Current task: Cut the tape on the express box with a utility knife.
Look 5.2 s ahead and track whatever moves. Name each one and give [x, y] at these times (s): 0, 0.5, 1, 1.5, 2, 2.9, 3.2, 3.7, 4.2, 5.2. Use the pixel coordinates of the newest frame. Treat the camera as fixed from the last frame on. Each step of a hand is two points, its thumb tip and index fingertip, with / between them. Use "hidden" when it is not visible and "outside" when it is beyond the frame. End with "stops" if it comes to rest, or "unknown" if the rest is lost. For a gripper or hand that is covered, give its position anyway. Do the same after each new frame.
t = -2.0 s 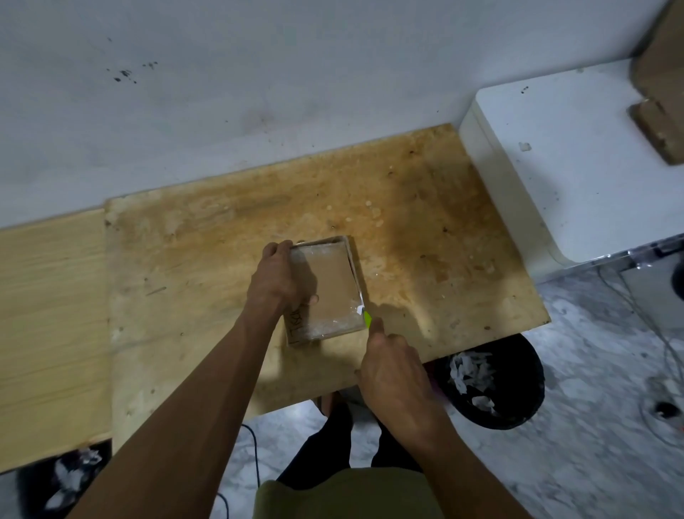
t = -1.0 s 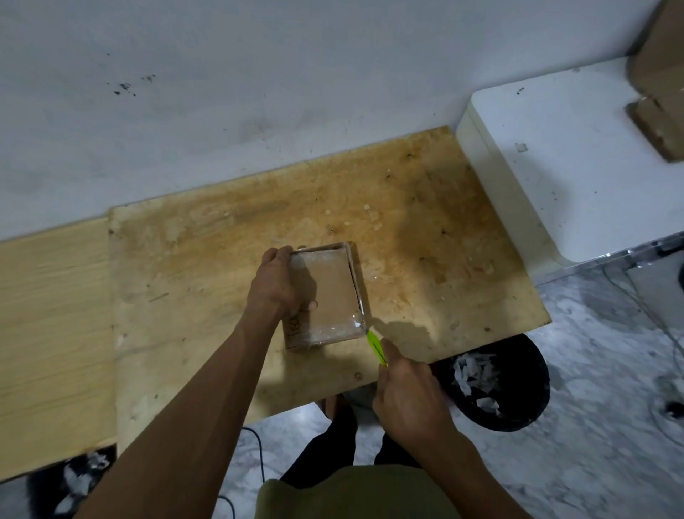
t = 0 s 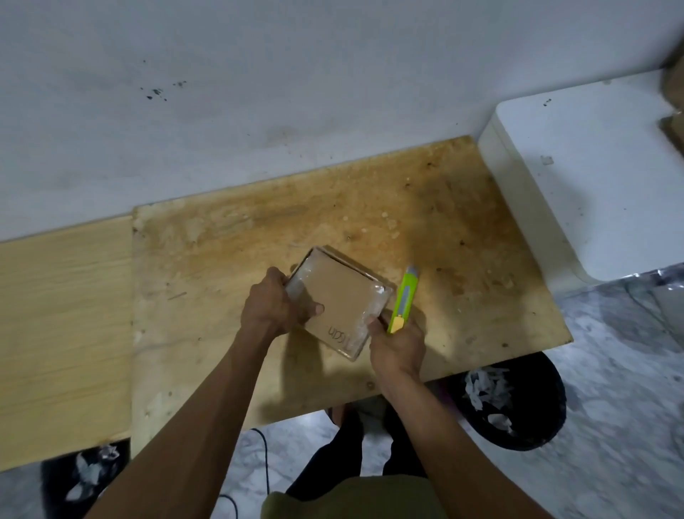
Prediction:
small brown cardboard box: [338, 302] [328, 293] [340, 291] [337, 291] [334, 291] [339, 293] [341, 293] [342, 292] [338, 291] [333, 288]
green and yellow utility knife: [404, 301] [389, 258] [389, 264] [376, 255] [367, 258] [387, 320] [396, 330] [399, 283] [381, 236] [346, 223]
left hand: [322, 307]/[286, 286] [321, 311]/[274, 308] [339, 340]/[311, 251] [340, 337]/[311, 252] [341, 334]/[312, 251] [340, 336]/[309, 253] [339, 336]/[309, 253] [340, 337]/[309, 252] [341, 339]/[301, 265] [337, 322]/[289, 250]
right hand: [367, 314]/[377, 319] [368, 284]/[373, 281] [387, 273]/[387, 266] [378, 281]/[378, 248] [379, 287]/[379, 269] [403, 345]/[396, 324] [402, 347]/[402, 332] [397, 294]/[397, 283] [372, 270]/[386, 273] [353, 247]/[352, 231]

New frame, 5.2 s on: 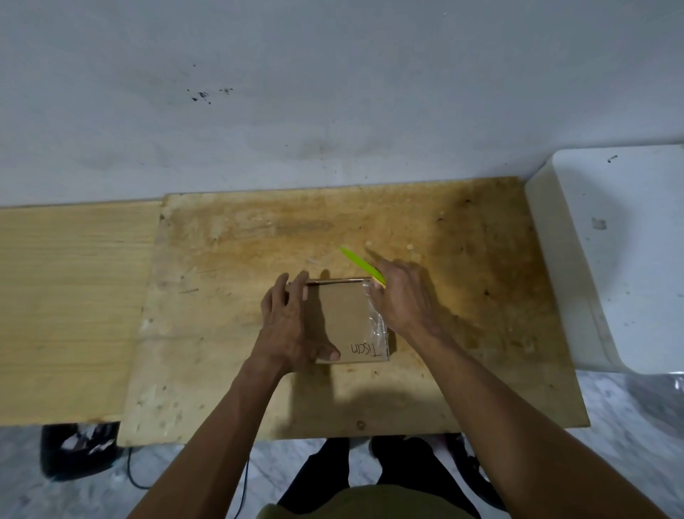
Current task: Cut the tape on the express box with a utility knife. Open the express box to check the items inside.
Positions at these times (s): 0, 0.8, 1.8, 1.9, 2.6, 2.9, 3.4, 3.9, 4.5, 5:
small brown cardboard box: [341, 320] [343, 320] [345, 321] [344, 321] [346, 325] [357, 330] [347, 334] [345, 327] [335, 323] [346, 323]
green and yellow utility knife: [364, 266] [421, 267] [429, 294] stops
left hand: [338, 357]/[304, 272] [340, 357]/[311, 272] [338, 358]/[310, 273] [338, 358]/[310, 274] [345, 368]/[315, 274] [342, 356]/[307, 276] [337, 335]/[270, 308] [320, 320]/[278, 300] [370, 368]/[306, 292] [345, 374]/[332, 286]
right hand: [369, 281]/[371, 263] [401, 282]/[408, 291] [374, 292]/[379, 272] [367, 292]/[367, 276] [383, 298]/[385, 302] [392, 314]/[398, 315] [386, 309]/[394, 325] [406, 326]/[406, 338] [385, 360]/[385, 339] [385, 322]/[371, 274]

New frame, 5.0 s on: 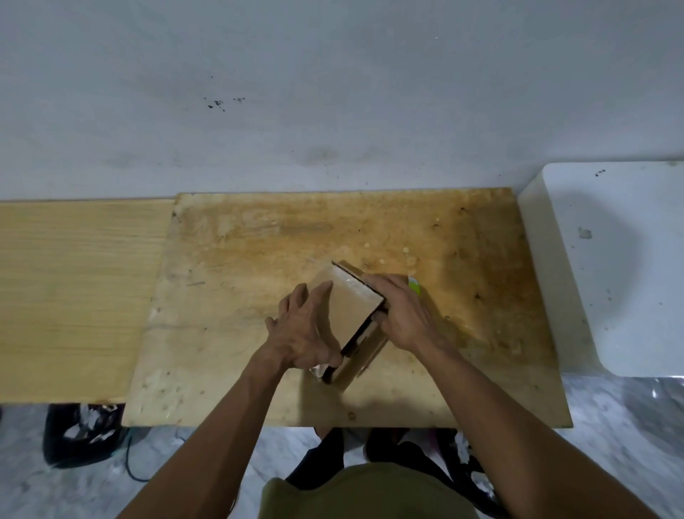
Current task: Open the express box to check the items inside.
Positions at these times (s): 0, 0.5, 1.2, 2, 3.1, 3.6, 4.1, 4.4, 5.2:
small brown cardboard box: [341, 317] [329, 315] [330, 311] [329, 311] [324, 326] [326, 327] [331, 326] [331, 328] [323, 318]
left hand: [337, 364]/[329, 282] [322, 357]/[314, 282] [296, 331]/[278, 293] [283, 327]/[277, 303] [280, 336]/[274, 346] [271, 337]/[267, 344] [295, 337]/[285, 337] [272, 306]/[284, 324] [297, 294]/[270, 278]
right hand: [378, 318]/[366, 273] [367, 319]/[351, 289] [370, 306]/[367, 285] [370, 295]/[369, 279] [349, 343]/[356, 308] [342, 368]/[358, 307] [349, 347]/[367, 291] [366, 331]/[364, 287] [370, 246]/[373, 254]

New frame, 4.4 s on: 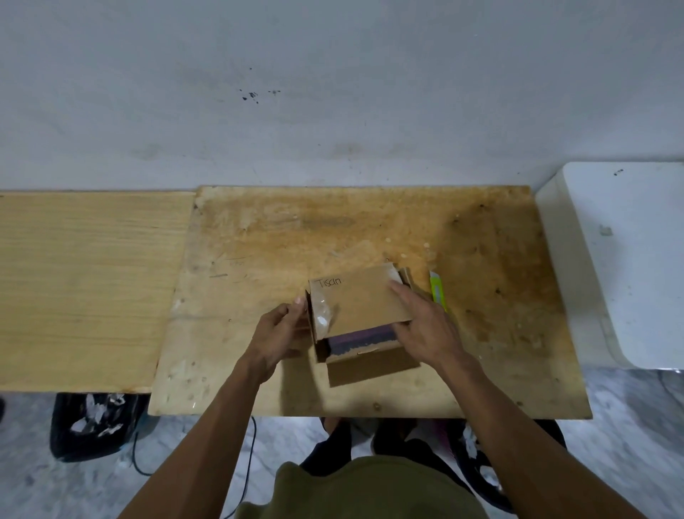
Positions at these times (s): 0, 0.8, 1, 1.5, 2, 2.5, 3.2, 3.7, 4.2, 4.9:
small brown cardboard box: [360, 319] [352, 309] [353, 308] [352, 306] [352, 310] [350, 314] [349, 321] [351, 313] [350, 306] [355, 291]
left hand: [304, 297]/[313, 315] [328, 286]/[298, 270] [316, 284]/[303, 273] [308, 305]/[315, 245] [304, 328]/[300, 264] [331, 360]/[303, 323] [321, 414]/[301, 329] [325, 369]/[306, 340] [332, 349]/[285, 313] [332, 324]/[306, 299]
right hand: [394, 322]/[392, 280] [400, 239]/[401, 247] [395, 247]/[418, 229] [391, 305]/[397, 254] [391, 309]/[403, 271] [380, 346]/[406, 316] [367, 411]/[386, 349] [367, 394]/[376, 365] [373, 352]/[411, 323] [381, 331]/[399, 314]

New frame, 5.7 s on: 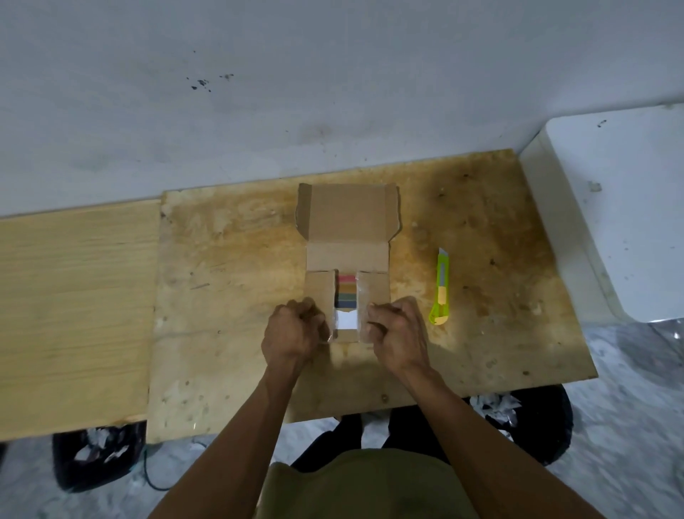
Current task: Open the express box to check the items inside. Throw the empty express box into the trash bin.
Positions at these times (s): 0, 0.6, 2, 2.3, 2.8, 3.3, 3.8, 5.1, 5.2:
small brown cardboard box: [347, 280] [347, 284] [346, 282] [347, 281] [350, 305] [347, 315] [348, 316] [350, 326] [350, 327]
left hand: [321, 312]/[313, 316] [329, 321]/[298, 307] [333, 302]/[293, 231] [329, 303]/[296, 244] [301, 308]/[308, 288] [294, 275]/[312, 284] [311, 309]/[292, 292] [324, 339]/[308, 299] [325, 339]/[308, 298]
right hand: [373, 330]/[368, 313] [364, 326]/[388, 303] [359, 303]/[392, 233] [363, 299]/[385, 254] [382, 317]/[387, 266] [407, 261]/[384, 271] [380, 301]/[395, 277] [370, 329]/[379, 291] [369, 333]/[383, 294]

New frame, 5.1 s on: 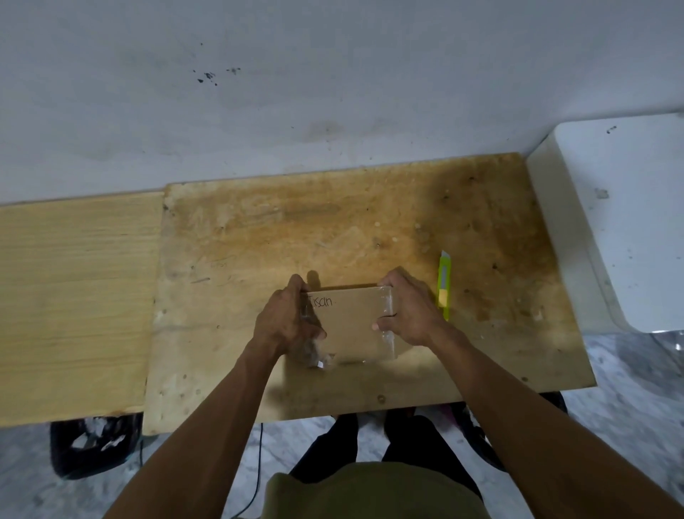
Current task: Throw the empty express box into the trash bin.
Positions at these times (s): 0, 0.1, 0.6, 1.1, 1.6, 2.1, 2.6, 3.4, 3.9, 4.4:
small brown cardboard box: [349, 325] [350, 326] [350, 321] [351, 293] [365, 275] [411, 295] [490, 374] outside outside [565, 459]
left hand: [323, 338]/[308, 297] [324, 337]/[308, 296] [327, 317]/[315, 282] [328, 272]/[301, 251] [344, 261]/[312, 222] [397, 268]/[352, 261] [488, 335]/[454, 307] outside/[650, 508] outside/[573, 475] [574, 437]/[545, 417]
right hand: [369, 330]/[380, 292] [368, 333]/[384, 295] [369, 311]/[382, 282] [383, 272]/[401, 254] [402, 260]/[410, 257] [460, 290]/[474, 300] [568, 368]/[581, 368] outside outside [608, 478]/[600, 484]

